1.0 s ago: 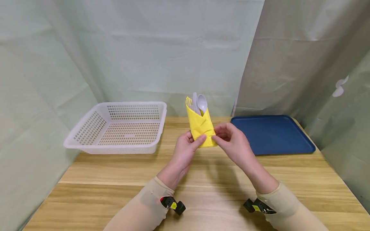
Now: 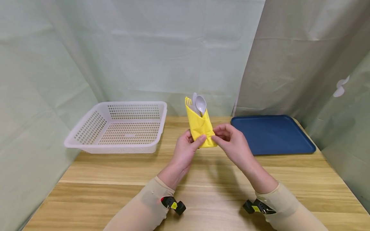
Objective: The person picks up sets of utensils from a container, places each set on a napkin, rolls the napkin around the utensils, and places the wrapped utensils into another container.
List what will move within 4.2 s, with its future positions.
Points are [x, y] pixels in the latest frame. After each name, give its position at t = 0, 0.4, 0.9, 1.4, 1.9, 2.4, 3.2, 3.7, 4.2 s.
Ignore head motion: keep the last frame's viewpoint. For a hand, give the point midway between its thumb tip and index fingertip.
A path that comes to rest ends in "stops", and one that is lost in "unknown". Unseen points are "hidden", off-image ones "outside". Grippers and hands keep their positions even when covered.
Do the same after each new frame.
yellow napkin-wrapped utensil set: [200, 123] [200, 123] [200, 124] [200, 124] [199, 124] [195, 121] [177, 114] [164, 111] hidden
left hand: [199, 133] [198, 133] [199, 133] [199, 133] [198, 133] [192, 131] [172, 125] [159, 122] unknown
right hand: [206, 135] [206, 136] [206, 136] [206, 136] [207, 135] [206, 134] [186, 135] [173, 138] unknown

